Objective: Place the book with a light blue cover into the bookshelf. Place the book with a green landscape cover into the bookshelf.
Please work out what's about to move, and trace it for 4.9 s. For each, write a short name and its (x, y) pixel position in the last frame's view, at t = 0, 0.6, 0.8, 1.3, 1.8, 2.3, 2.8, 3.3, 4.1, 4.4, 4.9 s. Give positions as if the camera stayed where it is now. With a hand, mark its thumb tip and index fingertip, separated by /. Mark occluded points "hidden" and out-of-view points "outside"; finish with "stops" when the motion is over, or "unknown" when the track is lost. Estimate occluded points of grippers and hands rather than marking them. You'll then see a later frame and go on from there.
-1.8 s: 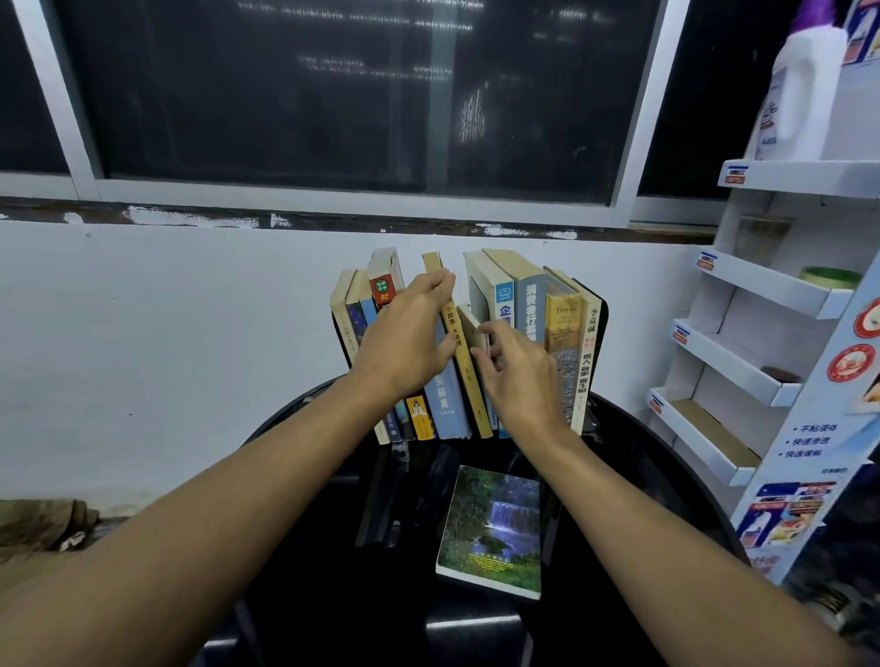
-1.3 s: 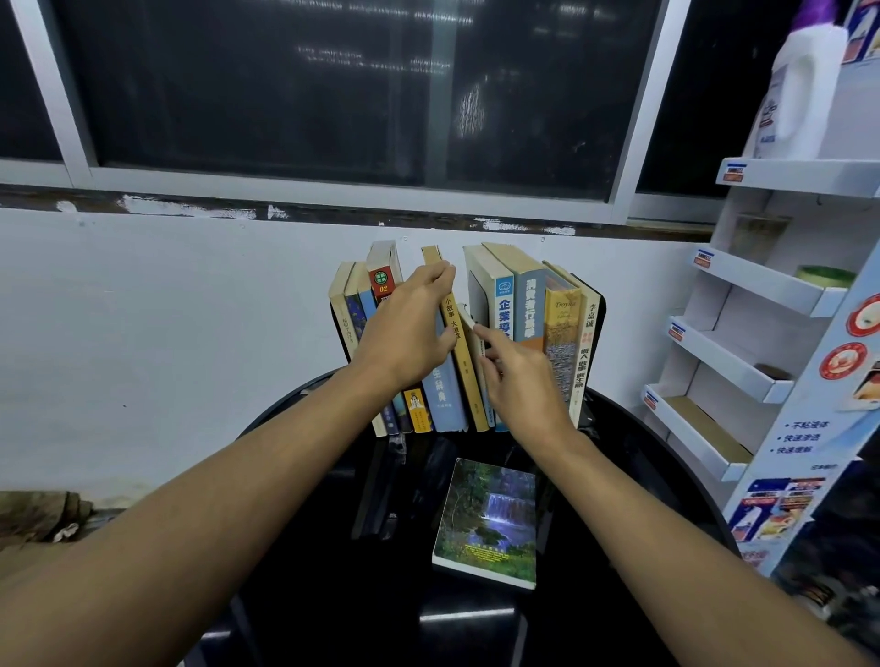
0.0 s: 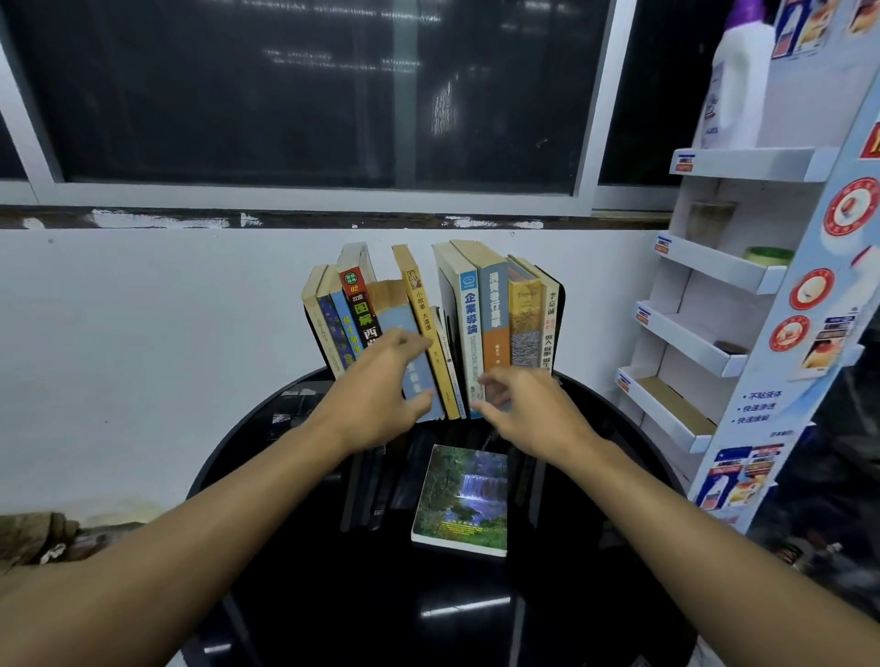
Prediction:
green landscape cover book: (462, 498) (463, 497) (463, 499) (461, 490) (466, 423) (471, 372) (461, 331) (446, 299) (446, 281) (450, 307) (449, 341)
left hand: (436, 384)/(431, 326) (448, 490)/(414, 476) (453, 490)/(422, 476) (445, 477)/(425, 456) (441, 408)/(425, 372) (433, 340)/(417, 264) (427, 339)/(414, 259) (421, 345)/(409, 262) stops
right hand: (469, 399)/(477, 376) (482, 496)/(513, 449) (478, 499)/(506, 454) (476, 485)/(505, 441) (469, 390)/(491, 354) (473, 343)/(487, 306) (460, 304)/(473, 265) (448, 278)/(454, 242) (447, 269)/(458, 236) (451, 300)/(457, 269) (442, 342)/(450, 313)

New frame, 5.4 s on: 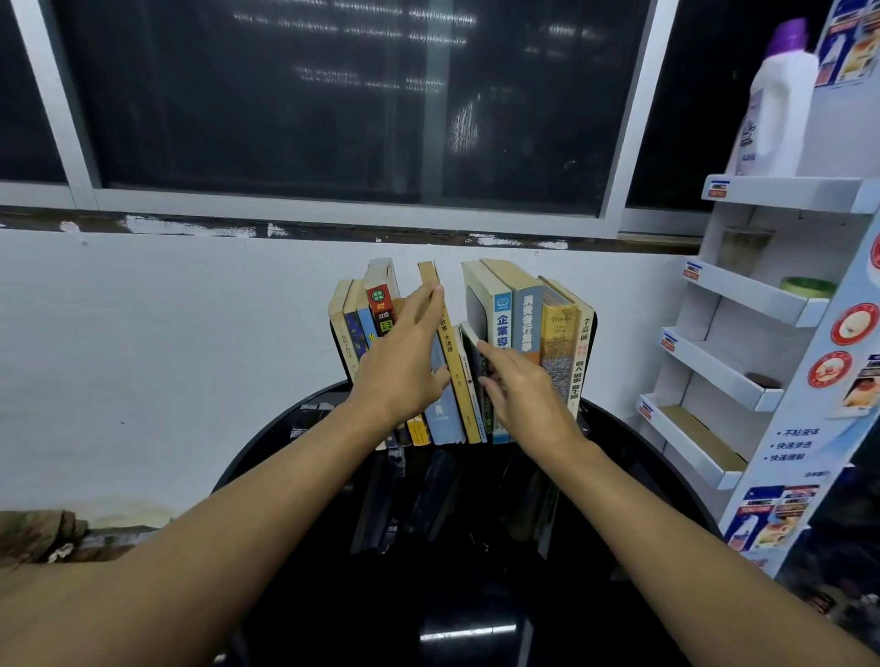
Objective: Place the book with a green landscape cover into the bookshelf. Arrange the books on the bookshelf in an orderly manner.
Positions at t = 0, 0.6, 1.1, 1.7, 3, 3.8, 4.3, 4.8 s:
green landscape cover book: (480, 374) (481, 383) (480, 384) (490, 392) stops
left hand: (449, 368)/(438, 282) (451, 365)/(440, 283) (455, 364)/(442, 279) (425, 431)/(385, 350) (449, 409)/(386, 353) (443, 398)/(385, 355) stops
right hand: (483, 380)/(480, 339) (478, 382)/(476, 345) (473, 386)/(473, 348) (411, 328)/(394, 294) (412, 318)/(390, 294) (415, 321)/(390, 300) (416, 320)/(391, 298) (436, 328)/(399, 272)

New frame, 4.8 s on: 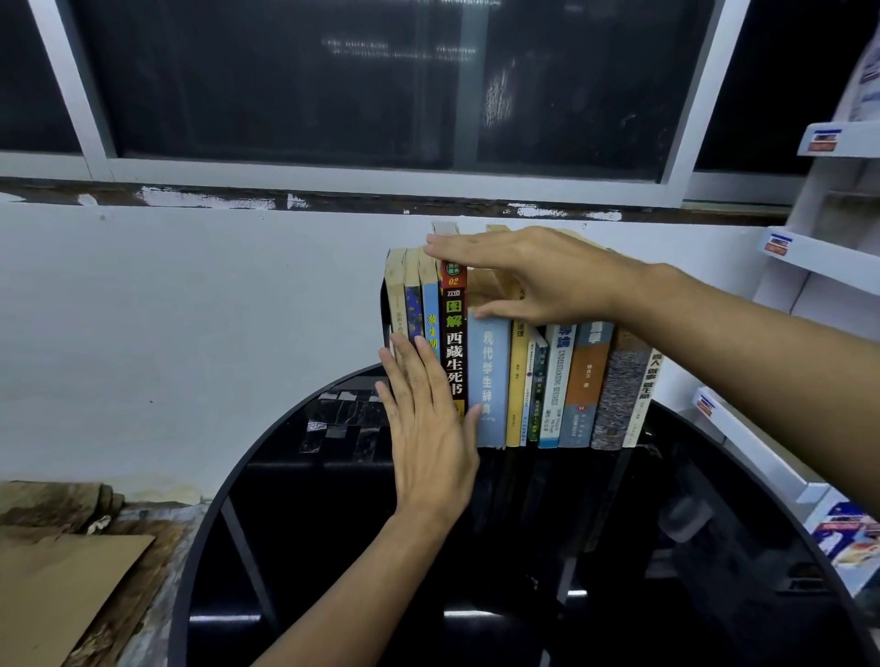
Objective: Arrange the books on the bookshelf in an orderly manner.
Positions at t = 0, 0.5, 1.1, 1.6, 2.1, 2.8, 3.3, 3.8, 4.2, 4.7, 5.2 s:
left hand: (478, 399)/(413, 341) (488, 399)/(442, 337) (490, 400)/(442, 338) (489, 403)/(439, 338) (518, 394)/(471, 331) (518, 390)/(477, 330) (516, 398)/(478, 335) (537, 399)/(498, 333) (534, 398)/(497, 331) (533, 398)/(496, 331) (555, 402)/(524, 334)
right hand: (475, 311)/(430, 240) (481, 311)/(440, 238) (486, 313)/(441, 238) (489, 319)/(442, 238) (517, 324)/(481, 239) (516, 322)/(484, 241) (529, 330)/(497, 245) (538, 356)/(518, 243) (536, 356)/(520, 243) (537, 357)/(514, 243) (568, 349)/(550, 261)

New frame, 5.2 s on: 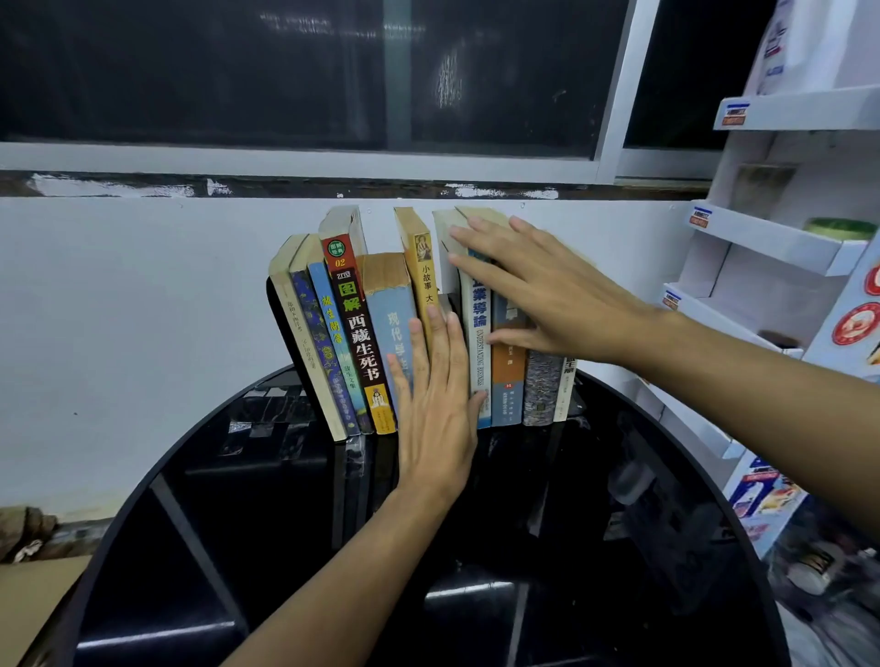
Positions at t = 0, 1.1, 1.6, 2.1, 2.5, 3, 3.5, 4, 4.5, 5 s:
left hand: (483, 382)/(444, 315) (480, 381)/(439, 313) (493, 381)/(457, 312) (504, 379)/(476, 310) (504, 377)/(477, 310) (502, 376)/(476, 310) (538, 381)/(500, 307) (535, 377)/(498, 306) stops
right hand: (489, 328)/(463, 239) (477, 330)/(462, 238) (504, 330)/(482, 229) (502, 326)/(482, 233) (503, 323)/(485, 233) (500, 321)/(484, 233) (522, 332)/(509, 222) (529, 330)/(510, 224) stops

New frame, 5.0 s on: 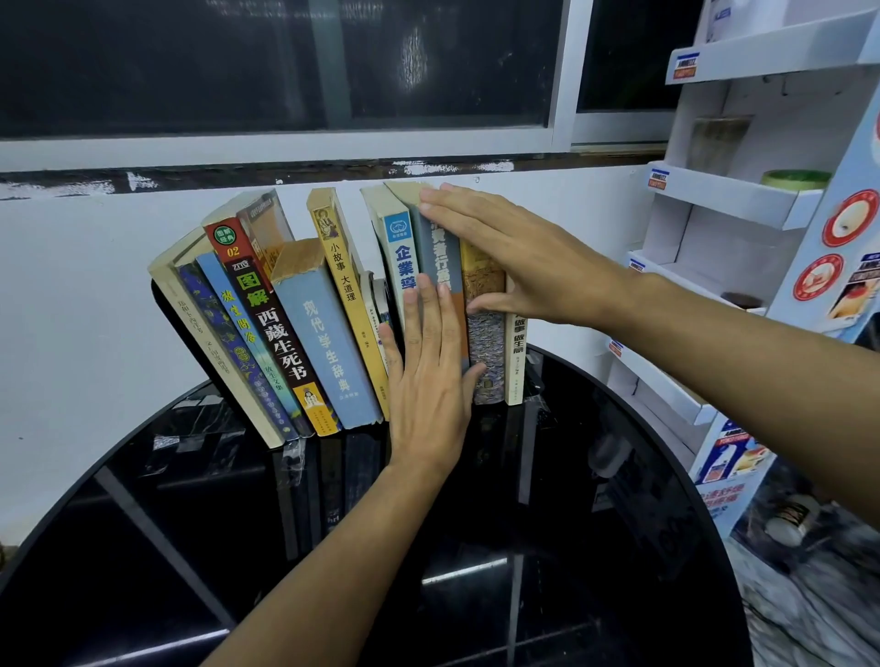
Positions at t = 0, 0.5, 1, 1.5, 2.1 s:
left hand: (481, 358)/(436, 286) (517, 363)/(469, 287) (509, 363)/(464, 287) stops
right hand: (469, 306)/(437, 197) (512, 316)/(483, 197) (511, 312)/(476, 210) stops

